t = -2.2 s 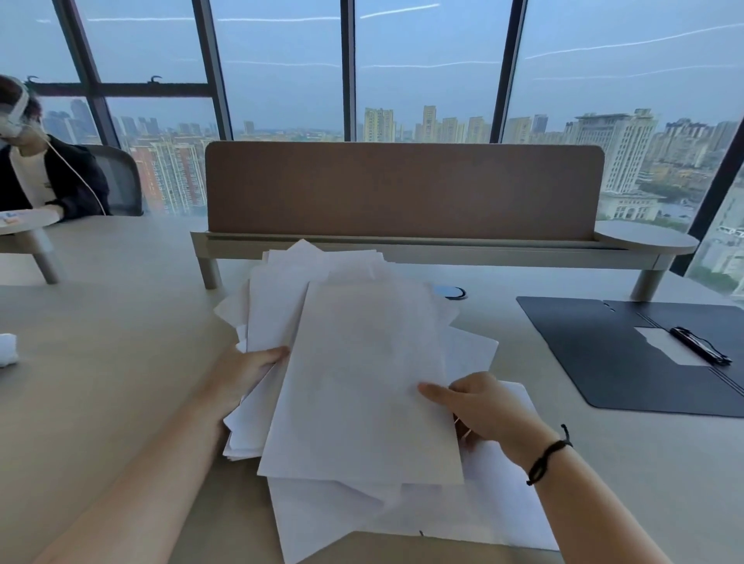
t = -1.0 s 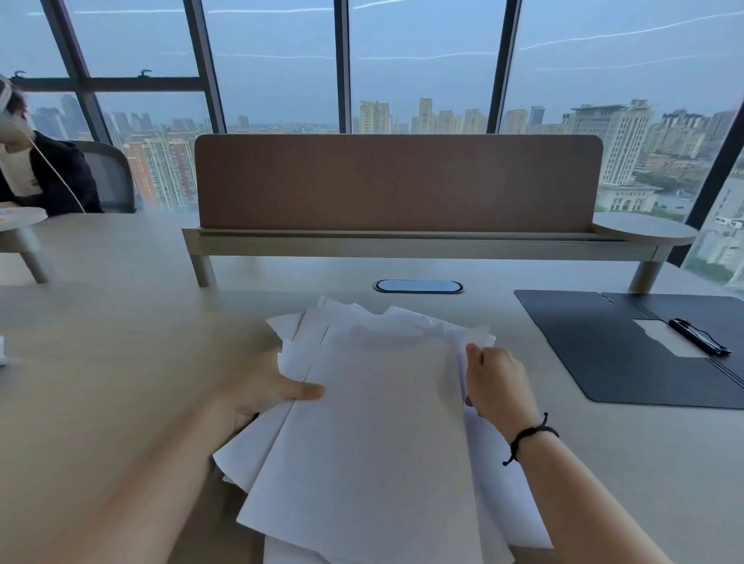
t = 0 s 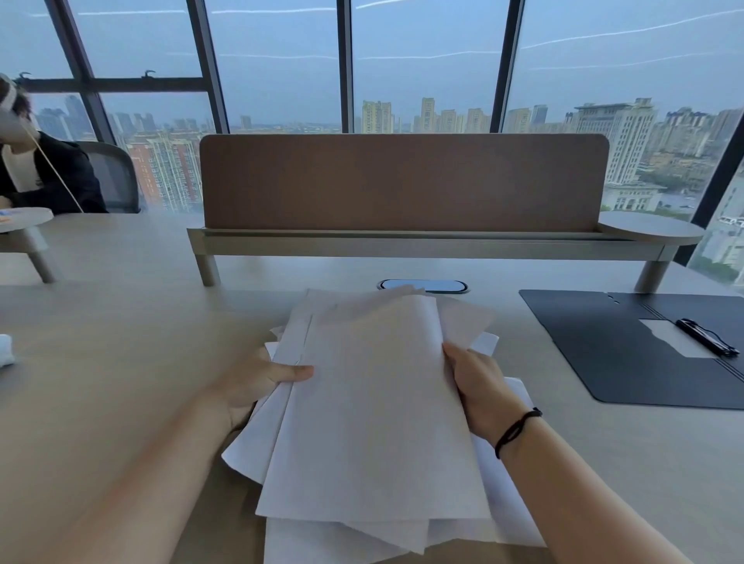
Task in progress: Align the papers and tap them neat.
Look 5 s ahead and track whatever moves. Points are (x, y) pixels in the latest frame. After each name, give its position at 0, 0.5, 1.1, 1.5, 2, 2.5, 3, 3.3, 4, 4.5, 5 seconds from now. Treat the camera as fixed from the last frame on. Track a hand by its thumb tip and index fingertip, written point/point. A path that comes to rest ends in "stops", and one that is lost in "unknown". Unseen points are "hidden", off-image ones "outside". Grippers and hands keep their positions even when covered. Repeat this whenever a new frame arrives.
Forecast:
stack of white papers: (372, 401) (360, 415) (341, 428) (355, 369) (374, 314) (374, 308) (379, 318) (379, 329) (375, 242) (388, 310) (391, 306)
left hand: (319, 376)/(320, 360) (312, 362)/(272, 319) (317, 373)/(304, 342) (315, 353)/(317, 337) (313, 278)/(315, 270) (300, 257)/(284, 231) (287, 264)/(281, 233) (292, 313)/(286, 286) (266, 194)/(281, 208) (318, 264)/(323, 276) (334, 310)/(345, 319)
right hand: (440, 351)/(427, 355) (421, 369)/(475, 333) (427, 386)/(439, 333) (418, 363)/(449, 340) (435, 288)/(443, 273) (454, 264)/(461, 238) (547, 190)/(478, 226) (542, 139)/(485, 218) (430, 271)/(454, 247) (449, 287)/(456, 281) (430, 329)/(426, 330)

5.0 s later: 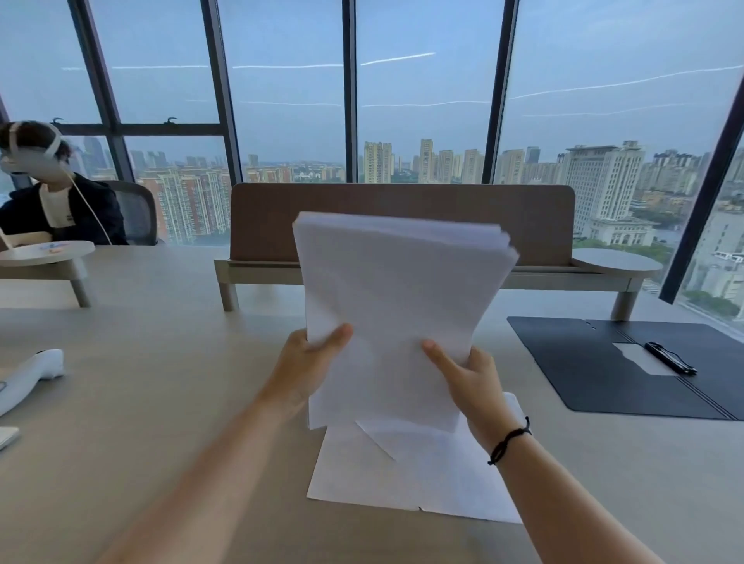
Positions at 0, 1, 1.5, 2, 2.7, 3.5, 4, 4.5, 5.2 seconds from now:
stack of white papers: (393, 323) (313, 310) (321, 318) (321, 316) (358, 334) (340, 365) (341, 371) (340, 365) (326, 354)
loose white paper sheets: (413, 463) (413, 463) (420, 445) (414, 458) (428, 449) (445, 467) (445, 417) (402, 407) (401, 410)
left hand: (348, 326)/(356, 333) (313, 350)/(323, 350) (314, 352)/(326, 349) (313, 354)/(324, 349) (330, 356)/(338, 354) (317, 360)/(316, 361) (319, 367)/(322, 363) (307, 353)/(318, 354) (293, 340)/(313, 339)
right hand: (424, 341)/(421, 343) (411, 387)/(430, 385) (456, 331)/(464, 345) (437, 400)/(438, 398) (444, 362)/(437, 366) (459, 415)/(472, 423) (484, 379)/(488, 384) (435, 392)/(424, 395) (475, 362)/(481, 388)

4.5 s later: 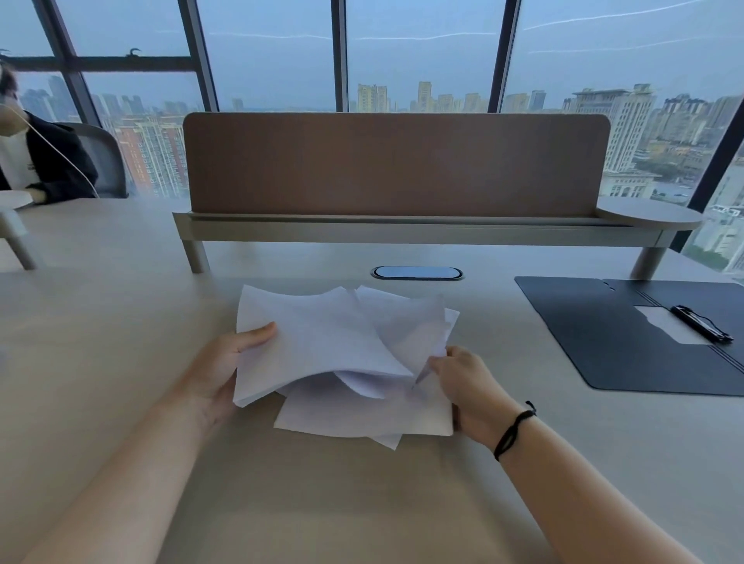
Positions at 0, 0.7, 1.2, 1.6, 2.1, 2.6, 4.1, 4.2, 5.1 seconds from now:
stack of white papers: (320, 340) (301, 328) (296, 321) (346, 357) (353, 366) (357, 374) (387, 312) (409, 341) (410, 308)
loose white paper sheets: (395, 384) (394, 387) (396, 393) (436, 382) (435, 388) (449, 397) hidden hidden hidden
left hand: (277, 327)/(293, 327) (258, 312)/(285, 309) (250, 309)/(275, 297) (310, 353)/(326, 352) (300, 365)/(303, 350) (303, 359)/(275, 338) (313, 289)/(307, 260) (319, 298)/(323, 265) (356, 325)/(363, 318)
right hand: (434, 369)/(421, 374) (482, 334)/(489, 366) (428, 412)/(447, 441) (471, 324)/(474, 348) (448, 342)/(450, 359) (453, 317)/(473, 322) (475, 304)/(466, 273) (480, 300)/(476, 260) (465, 306)/(464, 307)

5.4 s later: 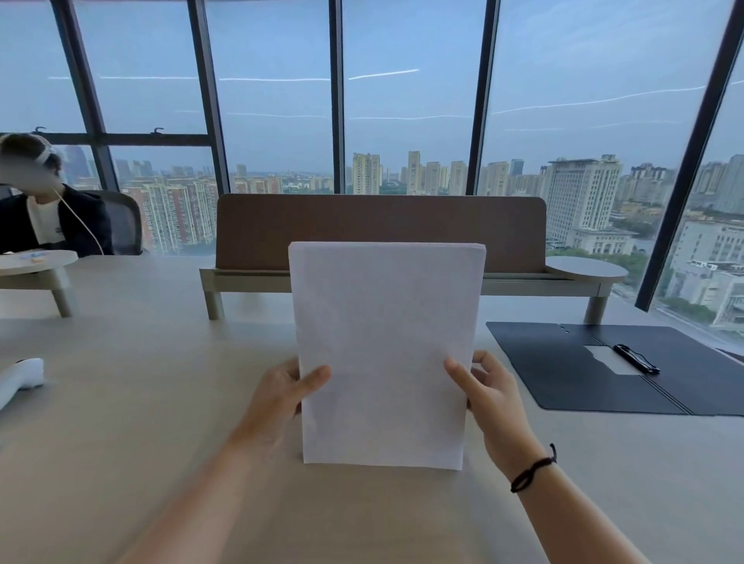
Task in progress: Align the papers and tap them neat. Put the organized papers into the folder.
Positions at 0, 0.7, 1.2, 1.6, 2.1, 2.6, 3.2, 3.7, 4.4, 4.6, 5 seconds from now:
stack of white papers: (385, 355) (379, 360) (379, 362) (380, 362) (382, 362) (387, 342) (385, 339) (387, 361) (501, 325) (510, 319) (514, 320)
black clip folder: (622, 366) (622, 366) (622, 366) (622, 366) (622, 366) (622, 366) (622, 366) (622, 366) (622, 366) (622, 366) (579, 377)
left hand: (338, 369)/(344, 359) (326, 286)/(334, 273) (311, 269)/(329, 254) (316, 265)/(334, 261) (352, 404)/(349, 379) (361, 413)/(351, 395) (354, 402)/(350, 394) (354, 403)/(359, 411) (445, 352)/(478, 362) unknown
right hand: (444, 357)/(445, 359) (443, 290)/(428, 291) (443, 286)/(442, 254) (453, 276)/(451, 270) (415, 404)/(407, 396) (411, 410)/(411, 410) (411, 410)/(407, 411) (421, 407)/(417, 423) (534, 368)/(524, 388) (546, 368)/(541, 383) (558, 360)/(537, 360)

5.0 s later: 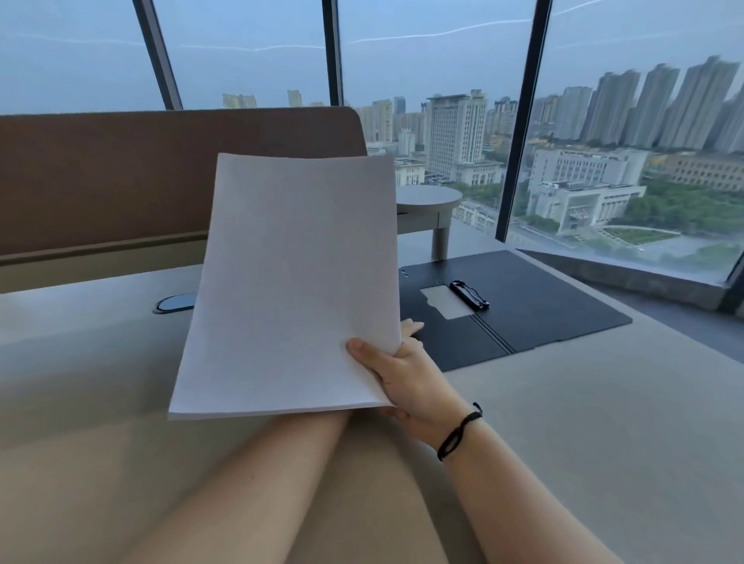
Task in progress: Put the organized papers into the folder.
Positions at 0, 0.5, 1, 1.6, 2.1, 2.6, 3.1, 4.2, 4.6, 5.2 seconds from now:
stack of white papers: (300, 285) (111, 365) outside outside outside (40, 465) (81, 460) (65, 489) (89, 484) (97, 485)
black clip folder: (398, 341) (216, 439) outside outside stops
right hand: (350, 334)/(348, 329) (255, 395)/(271, 412) (48, 518)/(75, 540) (51, 510)/(74, 528) (134, 429)/(124, 447) (211, 402)/(206, 413) (237, 394)/(233, 406) (218, 411)/(219, 421) (228, 396)/(232, 414) (250, 386)/(260, 408)

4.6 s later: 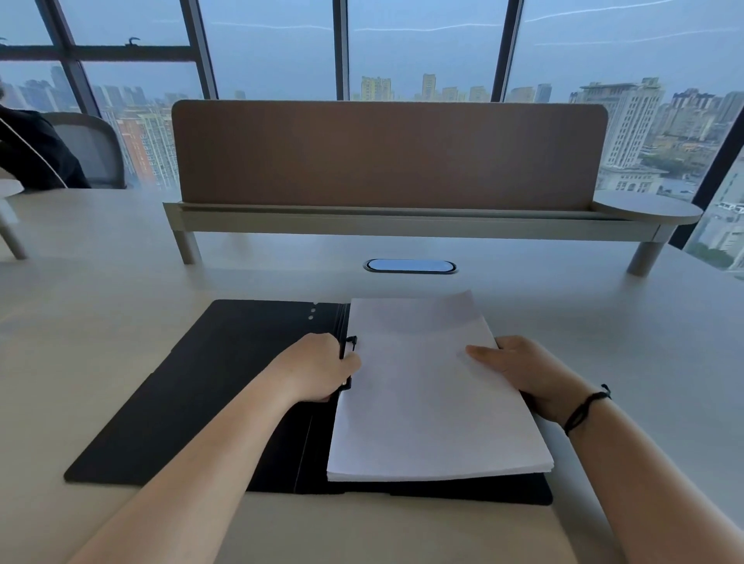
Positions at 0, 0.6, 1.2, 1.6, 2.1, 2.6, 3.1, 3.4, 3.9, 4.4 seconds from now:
stack of white papers: (427, 386) (425, 388) (426, 387) (425, 388) (425, 388) (425, 409) stops
black clip folder: (320, 395) (320, 395) (320, 395) (320, 395) (320, 395) (320, 395) (320, 395) (320, 395) (295, 415) (395, 375)
left hand: (350, 356)/(327, 372) (336, 350)/(325, 371) (353, 362)/(324, 372) (352, 356)/(325, 370) (354, 357)/(326, 371) (358, 348)/(327, 362) (336, 402)/(318, 376) (248, 404)/(195, 384) (175, 395)/(147, 388) (465, 351)/(460, 291)
right hand: (468, 353)/(464, 368) (479, 350)/(495, 371) (480, 347)/(498, 363) (473, 347)/(480, 355) (480, 346)/(485, 362) (405, 393)/(426, 350) (412, 416)/(437, 418) (437, 434)/(457, 433) (430, 458)/(455, 418) (429, 456)/(462, 402)

